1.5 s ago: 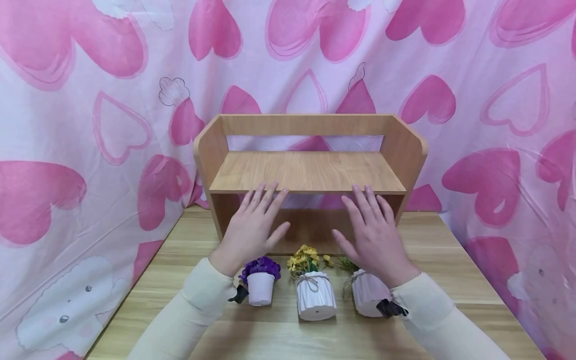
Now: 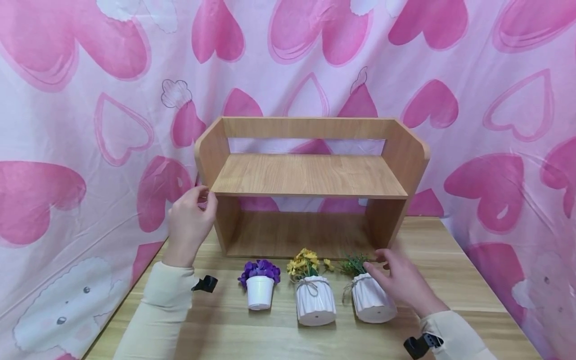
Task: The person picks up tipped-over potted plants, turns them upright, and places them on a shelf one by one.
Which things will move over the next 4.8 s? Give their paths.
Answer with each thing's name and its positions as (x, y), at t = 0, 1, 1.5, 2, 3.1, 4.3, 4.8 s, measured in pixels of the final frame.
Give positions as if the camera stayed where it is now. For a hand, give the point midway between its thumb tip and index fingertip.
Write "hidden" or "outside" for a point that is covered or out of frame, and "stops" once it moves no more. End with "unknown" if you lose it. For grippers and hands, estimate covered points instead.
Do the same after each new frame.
right hand: (372, 263) (380, 280) (379, 290) (377, 293) (380, 285) (378, 294) (378, 297)

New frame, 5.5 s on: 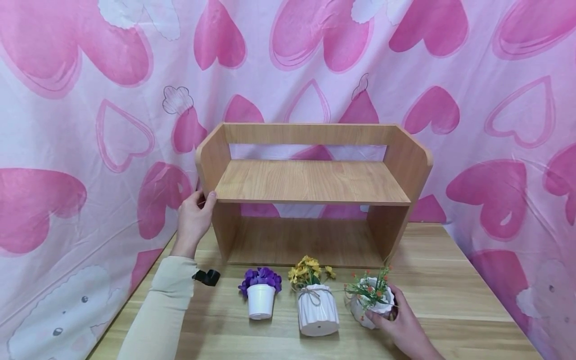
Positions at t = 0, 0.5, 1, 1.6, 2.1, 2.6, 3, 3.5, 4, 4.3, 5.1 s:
white ribbed pot with green sprigs and orange buds: (372, 305) (371, 305) (373, 301) (378, 281) (379, 264) (379, 244) (381, 230) (383, 212) (381, 199) (379, 193) (374, 182)
right hand: (378, 299) (376, 300) (380, 295) (383, 272) (384, 255) (384, 231) (385, 217) (390, 196) (388, 182) (386, 178) (380, 169)

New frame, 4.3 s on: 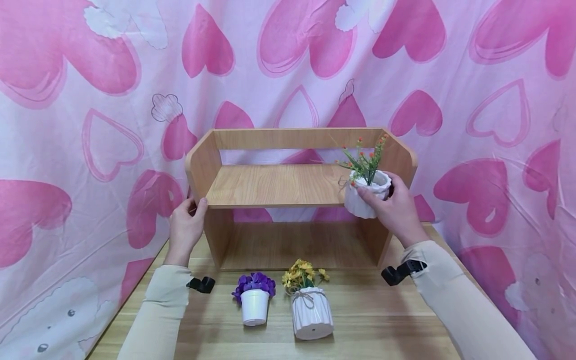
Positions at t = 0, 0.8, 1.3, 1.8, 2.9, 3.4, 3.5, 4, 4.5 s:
white ribbed pot with green sprigs and orange buds: (367, 194) (362, 183) (359, 179) stops
right hand: (373, 179) (367, 171) (364, 167) (371, 166) (380, 188) (368, 203) (365, 207) (356, 224) (346, 239)

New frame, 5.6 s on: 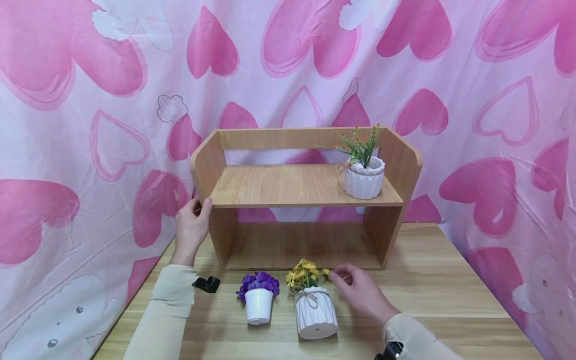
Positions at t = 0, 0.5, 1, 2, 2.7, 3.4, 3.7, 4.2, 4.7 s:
right hand: (332, 277) (326, 289) (322, 296) (318, 305) (320, 297) (322, 296) (320, 298) (319, 302) (318, 305)

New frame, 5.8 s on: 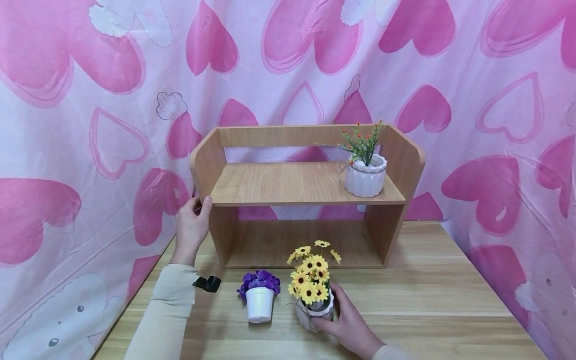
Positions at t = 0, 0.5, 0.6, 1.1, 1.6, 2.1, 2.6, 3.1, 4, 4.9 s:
white ribbed pot with yellow flowers: (315, 310) (315, 310) (315, 310) (317, 305) (318, 298) (317, 282) (311, 263) (307, 239) (303, 206) (302, 191)
right hand: (317, 305) (316, 304) (316, 304) (320, 298) (321, 290) (321, 271) (315, 251) (312, 225) (306, 191) (304, 176)

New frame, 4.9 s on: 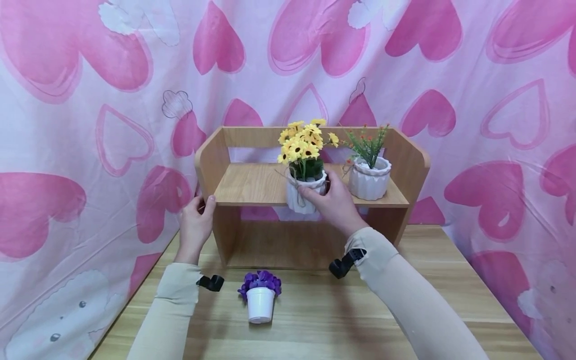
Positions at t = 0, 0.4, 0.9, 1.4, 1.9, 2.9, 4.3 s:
white ribbed pot with yellow flowers: (306, 192) (306, 184) (306, 179) stops
right hand: (309, 177) (309, 172) (310, 166) (312, 165) (314, 169) (319, 195) (293, 255)

